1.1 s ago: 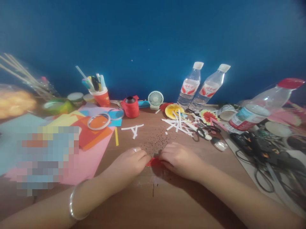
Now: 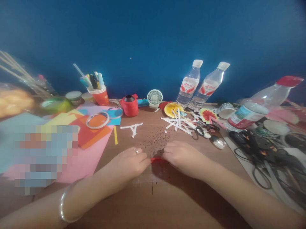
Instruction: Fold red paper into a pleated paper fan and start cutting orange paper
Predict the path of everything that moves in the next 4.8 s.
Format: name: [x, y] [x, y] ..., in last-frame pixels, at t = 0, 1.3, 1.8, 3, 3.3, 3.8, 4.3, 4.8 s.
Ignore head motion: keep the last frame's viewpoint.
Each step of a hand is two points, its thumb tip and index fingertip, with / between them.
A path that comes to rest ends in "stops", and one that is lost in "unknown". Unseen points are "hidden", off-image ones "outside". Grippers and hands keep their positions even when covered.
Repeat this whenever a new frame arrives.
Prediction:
red pleated paper with orange edges: [157, 161] [154, 163] [153, 158] [151, 155] [151, 157] [152, 157] [151, 156] [151, 153]
left hand: [141, 164]/[144, 169] [135, 165]/[145, 158] [137, 153]/[142, 154] [141, 155]/[140, 155] [143, 158]/[143, 156] [142, 157]/[141, 160] [144, 153]/[142, 158] [144, 151]/[142, 155]
right hand: [167, 159]/[169, 163] [167, 161]/[166, 163] [167, 158]/[165, 160] [160, 155]/[158, 156] [159, 156]/[160, 159] [161, 157]/[161, 158] [161, 154]/[157, 156] [159, 153]/[155, 152]

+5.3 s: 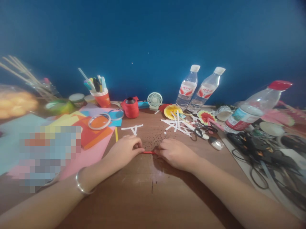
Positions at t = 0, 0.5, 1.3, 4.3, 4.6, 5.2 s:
left hand: [144, 149]/[139, 150] [145, 148]/[145, 144] [150, 156]/[149, 156] [142, 154]/[148, 144] [141, 152]/[148, 146] [140, 152]/[146, 150]

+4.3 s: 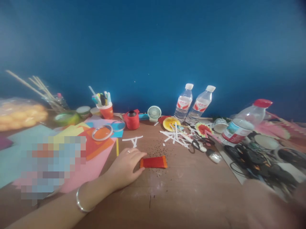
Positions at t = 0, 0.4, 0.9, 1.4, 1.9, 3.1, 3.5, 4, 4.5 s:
red pleated paper with orange edges: [153, 163] [153, 163] [155, 164] [147, 160] [147, 160] [147, 153] [147, 153] [149, 153] [154, 157]
left hand: [142, 166]/[148, 156] [141, 164]/[147, 158] [140, 163]/[145, 162] [138, 163]/[140, 158] [137, 163]/[140, 155] [131, 157]/[133, 153] [132, 156]/[132, 150] [147, 163]/[145, 147] [153, 163]/[159, 157]

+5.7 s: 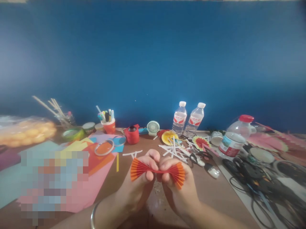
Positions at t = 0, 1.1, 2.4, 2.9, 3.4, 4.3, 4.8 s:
red pleated paper with orange edges: [158, 172] [160, 158] [158, 160] [157, 162] [159, 155] stops
left hand: [150, 174]/[154, 171] [142, 158]/[143, 146] [143, 152]/[142, 153] [149, 155]/[149, 154] [153, 151]/[151, 149] [157, 156]/[157, 154] [155, 157]/[155, 154]
right hand: [166, 179]/[165, 172] [172, 161]/[168, 155] [174, 158]/[170, 159] [167, 162]/[163, 155] [161, 156]/[159, 155] [159, 159]/[160, 158] [159, 159]/[159, 158]

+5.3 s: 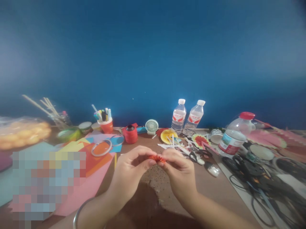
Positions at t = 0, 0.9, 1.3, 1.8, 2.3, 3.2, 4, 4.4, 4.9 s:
left hand: [154, 160]/[155, 157] [154, 160]/[156, 155] [152, 157]/[153, 153] [152, 158]/[155, 156] [155, 167]/[158, 163] [152, 164]/[155, 163] [147, 157]/[146, 157] [145, 159]/[145, 159] [142, 160]/[145, 159]
right hand: [158, 162]/[159, 160] [158, 162]/[157, 160] [156, 159]/[153, 160] [156, 160]/[152, 163] [155, 169]/[153, 169] [158, 163]/[155, 164] [162, 163]/[160, 159] [161, 165]/[160, 160] [156, 164]/[157, 161]

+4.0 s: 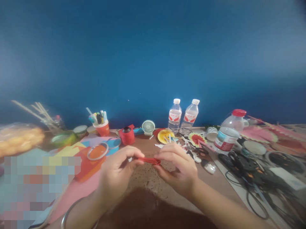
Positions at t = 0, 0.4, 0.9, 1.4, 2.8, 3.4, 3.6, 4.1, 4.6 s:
red pleated paper with orange edges: [149, 160] [149, 162] [147, 159] [147, 159] [153, 159] [156, 158] [157, 159] [154, 157] [152, 159]
left hand: [142, 159]/[141, 159] [140, 161]/[140, 161] [138, 162]/[140, 161] [136, 162]/[139, 161] [141, 164]/[146, 163] [144, 174]/[150, 164] [146, 179]/[152, 166] [142, 163]/[148, 161] [146, 159]/[146, 163]
right hand: [157, 164]/[154, 160] [156, 166]/[154, 161] [151, 165]/[152, 163] [152, 165]/[150, 161] [158, 160]/[159, 159] [160, 158]/[161, 159] [161, 157]/[162, 160] [158, 157]/[159, 156] [154, 154]/[152, 153]

